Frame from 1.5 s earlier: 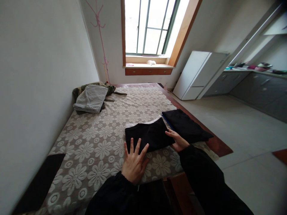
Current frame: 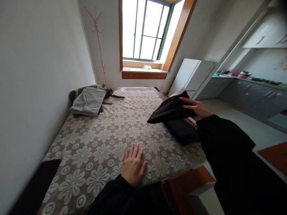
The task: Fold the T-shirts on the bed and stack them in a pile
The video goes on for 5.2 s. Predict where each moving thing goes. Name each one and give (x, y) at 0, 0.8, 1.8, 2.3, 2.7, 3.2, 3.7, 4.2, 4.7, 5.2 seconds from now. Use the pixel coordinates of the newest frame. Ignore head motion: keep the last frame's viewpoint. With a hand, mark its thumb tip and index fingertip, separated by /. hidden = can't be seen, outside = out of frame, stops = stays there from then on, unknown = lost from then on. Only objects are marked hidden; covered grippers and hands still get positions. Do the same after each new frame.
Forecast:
black T-shirt with white trim: (174, 109) (183, 123) (183, 125) stops
gray T-shirt: (89, 102) (89, 102) (89, 102) (89, 102) (89, 102) (89, 102) (91, 99) (111, 120) (113, 132) (116, 132)
left hand: (145, 162)/(144, 148) (146, 162)/(144, 149) (145, 162)/(144, 149) (144, 162)/(144, 149) (145, 162)/(145, 148) (124, 137)/(125, 133) (102, 105)/(98, 102) (148, 144)/(154, 138) (99, 129)/(104, 122) (89, 127)/(93, 121)
right hand: (183, 105)/(184, 97) (187, 129)/(196, 123) unknown

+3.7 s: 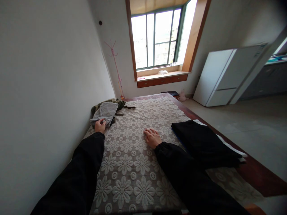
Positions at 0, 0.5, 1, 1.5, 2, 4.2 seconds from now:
gray T-shirt: (106, 113) (118, 133) (123, 143) (126, 143) (123, 143) (132, 185)
left hand: (110, 119)/(107, 116) (145, 162)/(152, 156) (108, 141)/(113, 134) (101, 138)/(105, 132) (100, 137)/(102, 134) (54, 112)/(61, 106)
right hand: (146, 138)/(143, 133) (140, 140)/(140, 128) (140, 140)/(140, 141) (145, 132)/(144, 133) (138, 143)/(144, 150) (195, 118)/(190, 114)

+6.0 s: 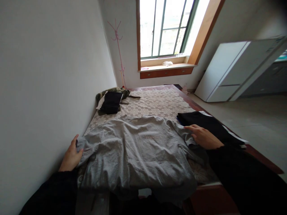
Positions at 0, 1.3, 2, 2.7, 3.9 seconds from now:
gray T-shirt: (140, 152) (140, 153) (140, 152) (144, 152) (146, 151)
left hand: (83, 147)/(78, 135) (103, 124)/(102, 124) (104, 123)/(104, 123) (112, 121)/(110, 120) (123, 116)/(120, 116)
right hand: (192, 135)/(182, 129) (168, 121)/(170, 121) (164, 118)/(167, 122) (164, 119)/(169, 122) (172, 119)/(174, 120)

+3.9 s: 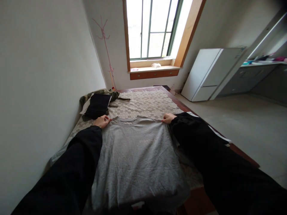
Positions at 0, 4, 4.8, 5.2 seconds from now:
gray T-shirt: (137, 158) (127, 167) (125, 147) (115, 142)
left hand: (112, 120)/(108, 120) outside/(134, 213) (178, 168)/(177, 153) (148, 126)/(159, 128)
right hand: (162, 121)/(164, 122) (208, 178)/(207, 170) (188, 131)/(187, 131) (177, 127)/(172, 124)

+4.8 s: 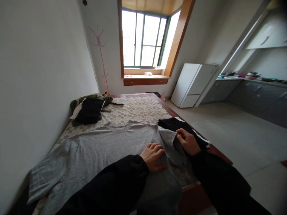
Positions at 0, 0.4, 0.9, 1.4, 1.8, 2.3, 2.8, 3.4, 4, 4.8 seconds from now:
gray T-shirt: (119, 150) (109, 146) (109, 146) (139, 168) (136, 166) (137, 168) (139, 165) (146, 166) (146, 167) (137, 172)
left hand: (167, 169)/(166, 155) (141, 130)/(150, 132) (145, 139)/(145, 132) (147, 137)/(152, 134) (142, 137)/(147, 133) (144, 137)/(148, 132) (149, 134)/(150, 130) (154, 130)/(155, 128) (153, 128)/(154, 124) (145, 137)/(143, 133)
right hand: (175, 133)/(175, 134) (165, 129)/(161, 128) (168, 169)/(165, 156) (166, 163)/(165, 152) (167, 163)/(164, 158) (172, 157)/(171, 156) (174, 158)/(173, 156) (176, 165)/(168, 158) (175, 163)/(167, 155) (164, 164)/(156, 156)

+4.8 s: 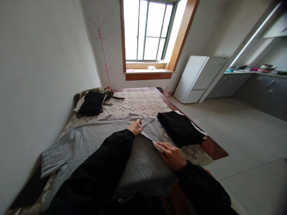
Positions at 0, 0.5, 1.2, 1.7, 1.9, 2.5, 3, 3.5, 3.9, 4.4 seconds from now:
gray T-shirt: (134, 158) (119, 156) (110, 157) (116, 157) (117, 158) (114, 161) (113, 159) (114, 157) (120, 155) (123, 155)
left hand: (143, 129)/(142, 125) (108, 148)/(108, 143) (55, 153)/(56, 149) (94, 145)/(98, 135) (87, 153)/(95, 144) (63, 170)/(67, 163) (57, 173)/(63, 168) (59, 173)/(64, 169) (79, 158)/(83, 148) (89, 159)/(91, 146)
right hand: (160, 152)/(153, 145) (146, 139)/(143, 133) (119, 144)/(116, 138) (107, 136)/(104, 132) (105, 145)/(102, 141) (104, 145)/(101, 134) (102, 143)/(100, 134) (103, 146)/(100, 134) (143, 123)/(138, 123) (150, 122)/(151, 123)

